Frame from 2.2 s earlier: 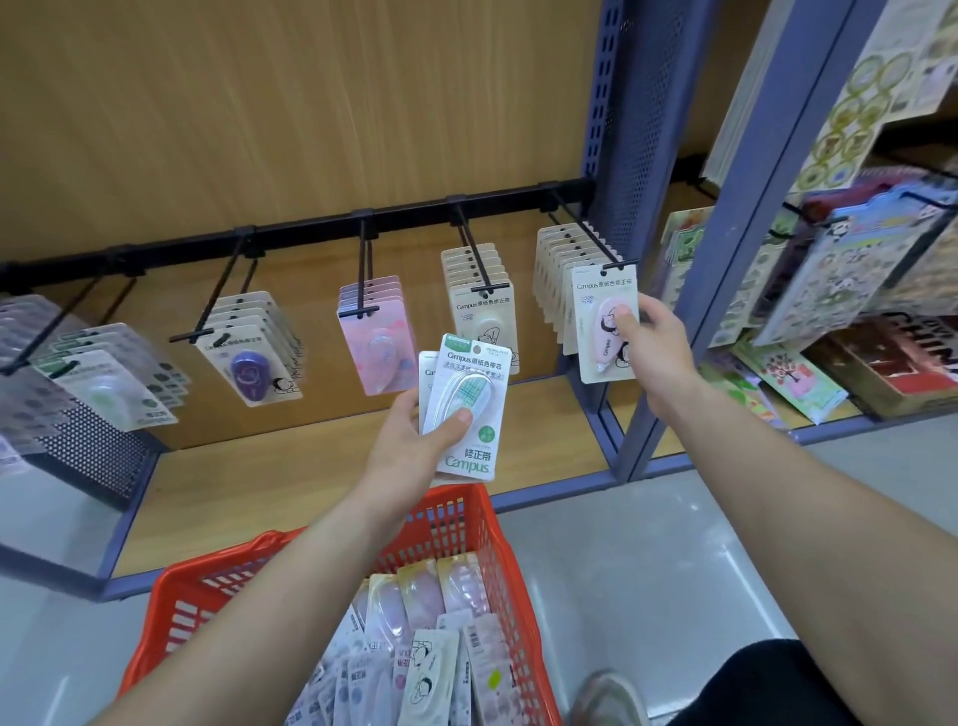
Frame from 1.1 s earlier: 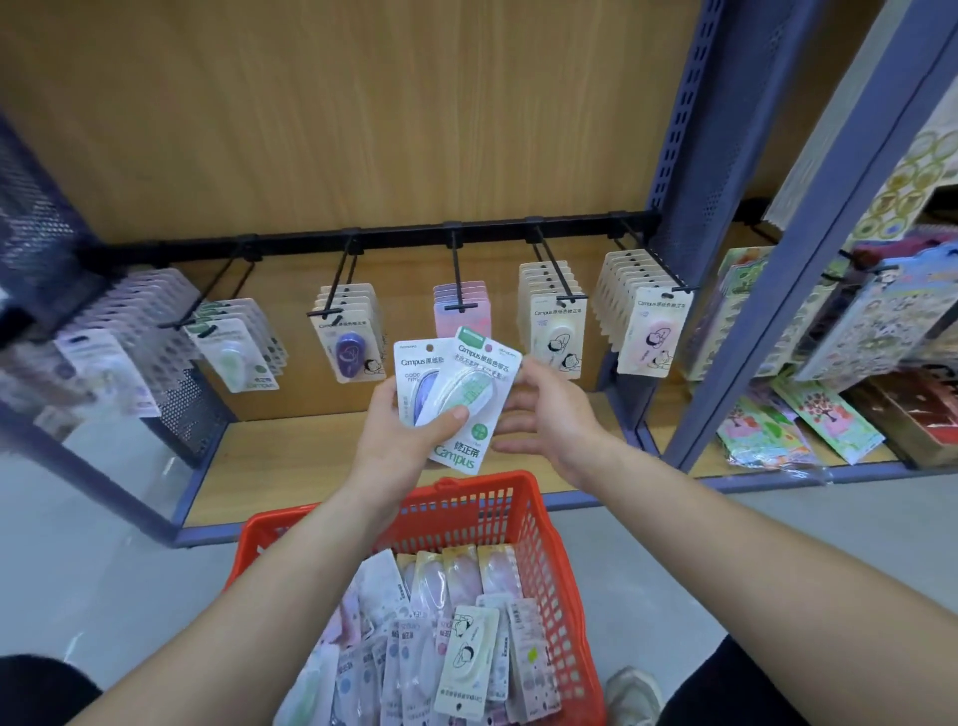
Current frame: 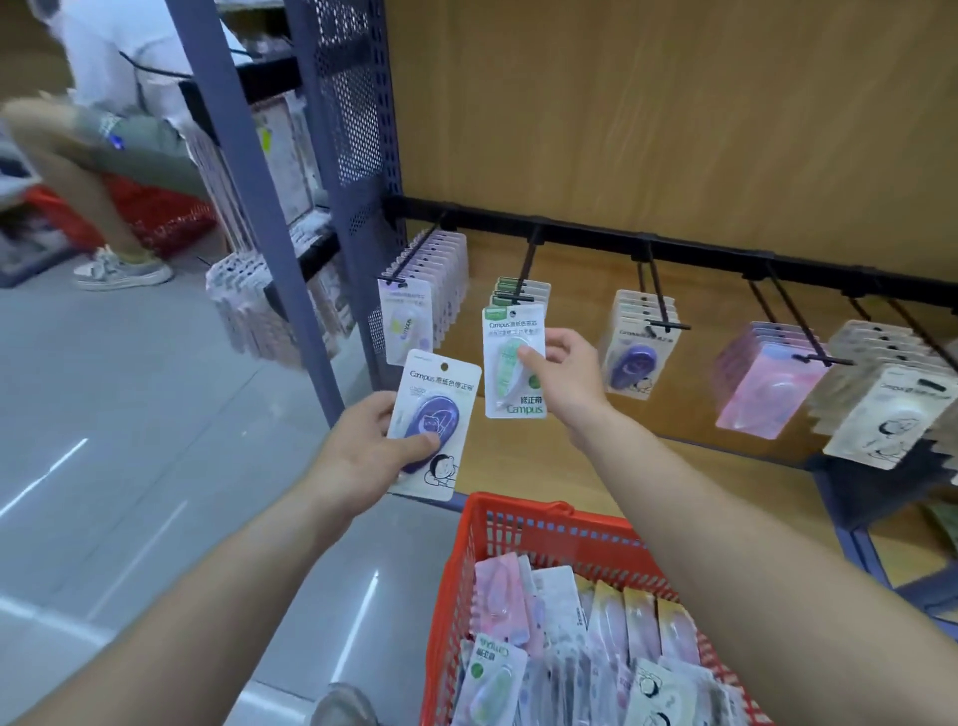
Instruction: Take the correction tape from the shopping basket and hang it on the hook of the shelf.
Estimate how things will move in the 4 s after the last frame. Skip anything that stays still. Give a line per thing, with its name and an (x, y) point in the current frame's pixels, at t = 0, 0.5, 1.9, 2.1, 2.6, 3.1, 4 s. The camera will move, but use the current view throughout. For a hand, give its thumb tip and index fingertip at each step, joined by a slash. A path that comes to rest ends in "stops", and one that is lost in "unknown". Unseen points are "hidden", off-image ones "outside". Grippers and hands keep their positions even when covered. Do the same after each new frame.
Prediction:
green Campus correction tape pack: (515, 361) (515, 356) (505, 336) stops
purple correction tape on white card: (433, 424) (430, 411) (620, 373) (616, 360) (628, 358) stops
left hand: (434, 444)/(428, 420) (432, 412)/(428, 399) (629, 368)/(633, 355) (626, 360)/(602, 344) (614, 586)/(603, 530) (543, 629)/(500, 577) (536, 625)/(495, 583)
right hand: (523, 343)/(530, 336) (523, 342)/(531, 335) (711, 479)/(713, 473) (706, 488)/(708, 477) (688, 588)/(693, 575) (590, 618)/(593, 592) (572, 610)/(570, 589)

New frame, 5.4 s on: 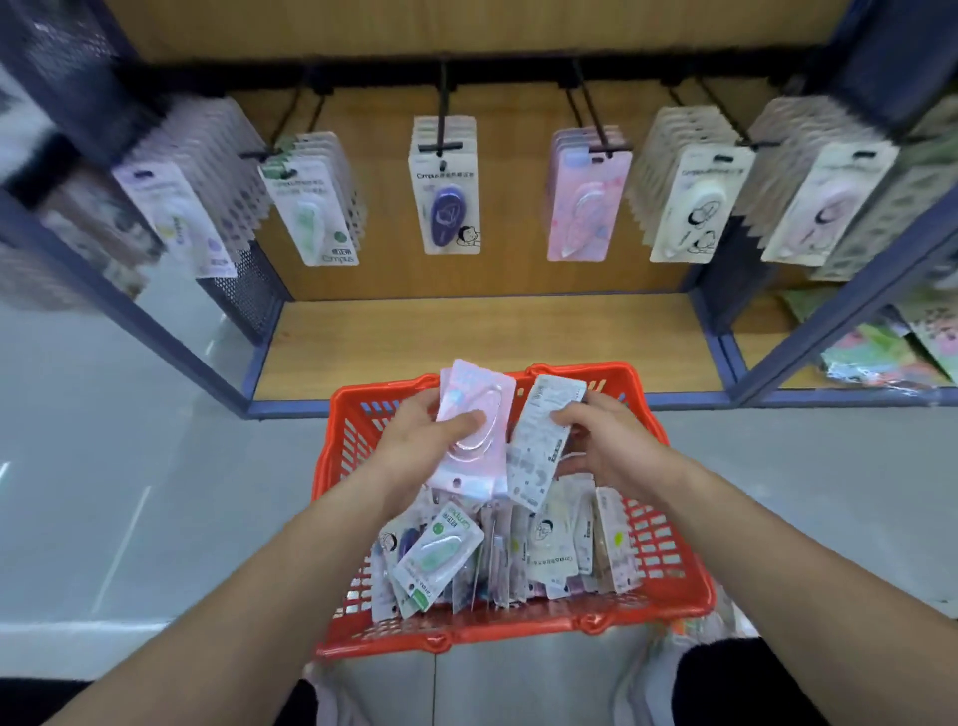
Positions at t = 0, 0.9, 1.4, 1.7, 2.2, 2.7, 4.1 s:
pink and blue correction tape pack: (473, 428) (454, 414) (482, 384) (497, 394) (477, 362) (421, 350) (422, 254)
pink and blue correction tape pack: (446, 412) hidden hidden hidden hidden hidden (376, 233)
pink and yellow correction tape pack: (542, 440) (520, 414) (512, 474) (517, 484) (497, 420) (484, 366) (521, 267)
left hand: (488, 422)/(475, 404) (484, 424)/(478, 397) (492, 434)/(481, 388) (494, 435)/(493, 394) (485, 368)/(468, 353) (454, 337)/(425, 321) (464, 277)/(428, 242)
right hand: (550, 422)/(534, 409) (488, 387)/(547, 370) (505, 429)/(482, 329) (508, 456)/(507, 368) (498, 419)/(497, 352) (490, 343)/(524, 348) (522, 256)/(533, 268)

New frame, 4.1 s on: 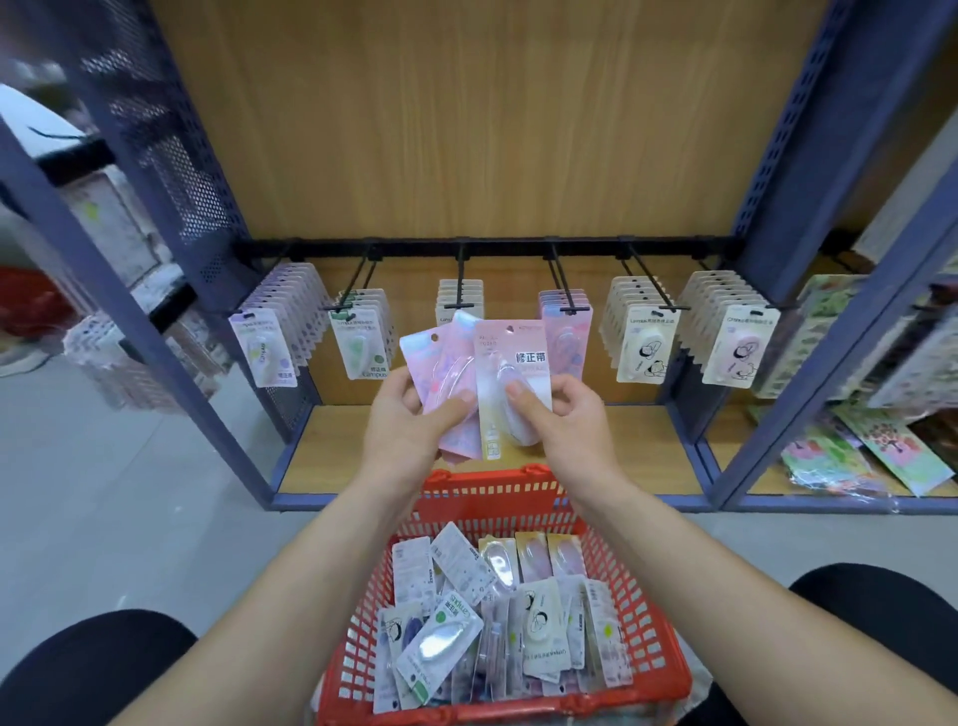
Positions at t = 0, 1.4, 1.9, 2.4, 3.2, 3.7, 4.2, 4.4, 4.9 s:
pink and blue correction tape pack: (449, 382) (50, 211) (67, 218) (220, 276) (561, 358) (570, 349) (572, 343) (569, 338) (586, 344)
pink and blue correction tape pack: (419, 367) (42, 214) (59, 219) (205, 281) (485, 384) (501, 373) (506, 372) (519, 376) (547, 354)
pink and yellow correction tape pack: (512, 388) (190, 11) (201, 23) (178, 31) (178, 31) hidden hidden hidden hidden
left hand: (473, 395)/(450, 372) (66, 223)/(41, 187) (87, 231)/(55, 195) (229, 281)/(221, 261) (485, 381)/(481, 366) (506, 375)/(502, 358) (511, 372)/(506, 357) (522, 377)/(517, 361) (549, 354)/(543, 336)
right hand: (510, 383)/(518, 390) (121, 7)/outside (135, 12)/outside (250, 247)/(261, 246) (570, 343)/(572, 332) (577, 335)/(579, 335) (576, 327)/(584, 342) (573, 334)/(589, 345) (600, 364)/(607, 364)

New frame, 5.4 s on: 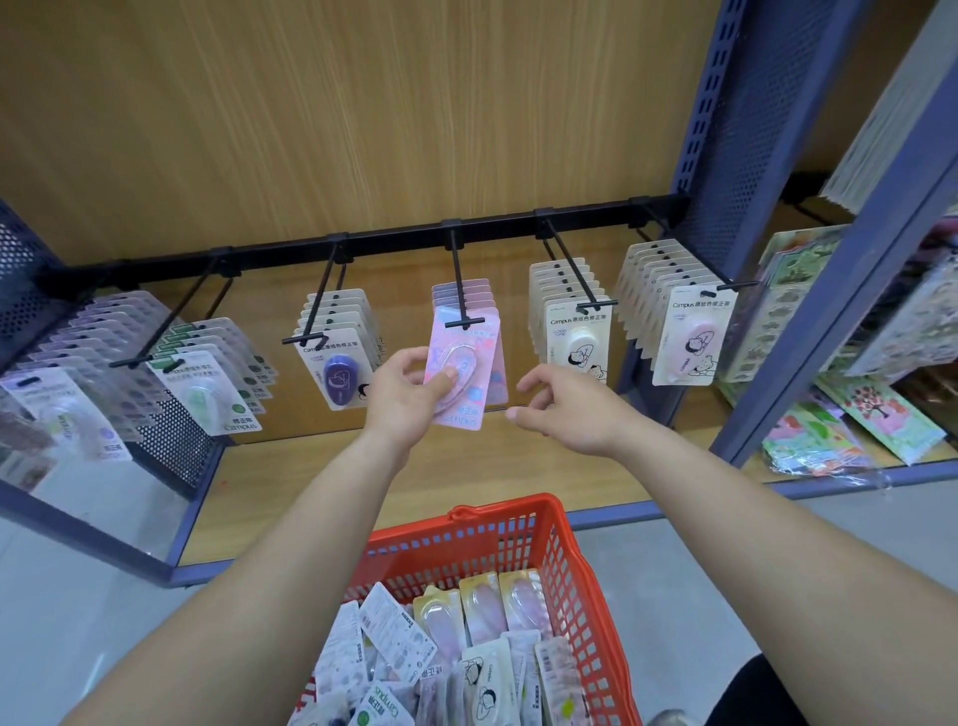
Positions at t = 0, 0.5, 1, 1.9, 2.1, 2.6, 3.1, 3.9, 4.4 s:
pink and yellow correction tape pack: (397, 632) (397, 632) (397, 632) (382, 663) (390, 656) (356, 649) (359, 640) (361, 634) (363, 645)
green Campus correction tape pack: (380, 707) (380, 707) outside (365, 674) (370, 663) (346, 607) (332, 684) (374, 596) (380, 609)
left hand: (454, 370)/(438, 355) (384, 572)/(378, 564) outside/(348, 700) (349, 646)/(346, 644) (362, 630)/(339, 635) (329, 631)/(341, 624) (342, 630)/(344, 625) (365, 636)/(353, 616) (371, 646)/(359, 631)
right hand: (505, 408)/(517, 387) (475, 550)/(490, 528) (438, 635)/(435, 617) (376, 669)/(380, 654) (391, 634)/(375, 636) (367, 658)/(357, 604) (350, 629)/(373, 621) (477, 583)/(483, 568) (461, 615)/(494, 577)

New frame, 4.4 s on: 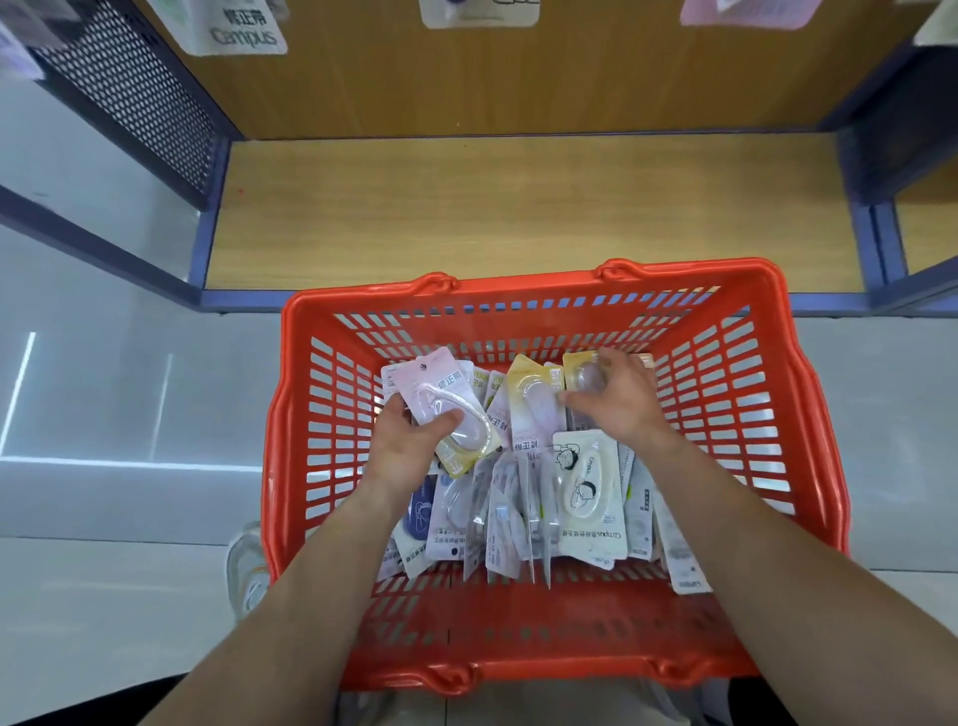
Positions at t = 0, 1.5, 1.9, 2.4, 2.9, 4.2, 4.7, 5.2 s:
pink and yellow correction tape pack: (446, 409) (428, 417) (416, 409) (443, 453) (474, 438) (439, 429) (413, 415) (474, 397)
pink and yellow correction tape pack: (585, 380) (514, 426) (545, 404) (567, 547) (540, 535) (532, 442) (537, 423) (551, 433)
pink and yellow correction tape pack: hidden hidden (494, 407) (518, 548) (498, 545) (539, 488) (553, 475) (536, 404)
green Campus correction tape pack: (464, 373) (446, 380) (438, 371) hidden hidden (447, 528) (431, 483) (496, 484)
left hand: (459, 412)/(441, 393) (437, 429)/(424, 403) (425, 413)/(415, 388) (451, 463)/(438, 426) (487, 466)/(457, 414) (489, 459)/(419, 412) (448, 426)/(413, 406) (509, 415)/(498, 403)
right hand: (560, 392)/(599, 355) (500, 444)/(519, 395) (522, 404)/(525, 364) (531, 544)/(530, 485) (521, 547)/(526, 503) (544, 427)/(555, 409) (543, 391)/(552, 385) (551, 372)/(531, 380)

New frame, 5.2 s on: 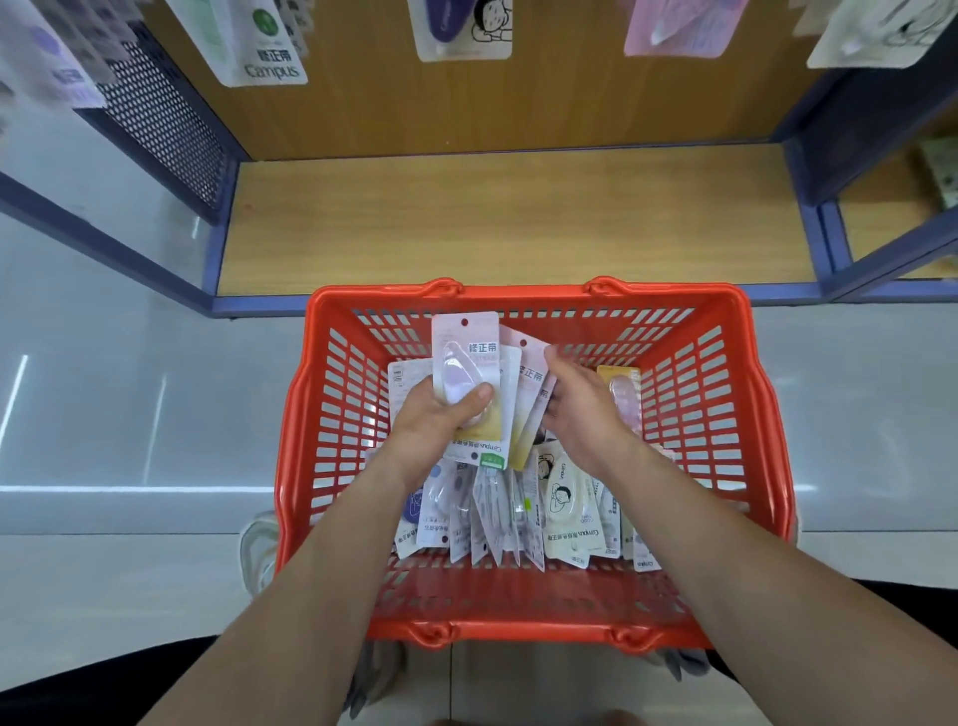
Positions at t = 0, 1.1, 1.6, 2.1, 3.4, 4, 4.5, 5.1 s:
pink and yellow correction tape pack: (467, 376) (456, 344) (423, 213) hidden hidden hidden hidden hidden
pink and yellow correction tape pack: (536, 404) (751, 477) (773, 362) hidden hidden hidden hidden hidden
pink and yellow correction tape pack: (522, 382) (612, 320) (608, 178) hidden hidden hidden hidden hidden
green Campus correction tape pack: (488, 446) (514, 536) (453, 466) hidden hidden hidden hidden hidden
left hand: (498, 387)/(489, 382) (452, 375)/(472, 323) (406, 220)/(444, 185) unknown
right hand: (534, 352)/(518, 362) (584, 397)/(600, 269) (579, 295)/(585, 206) unknown

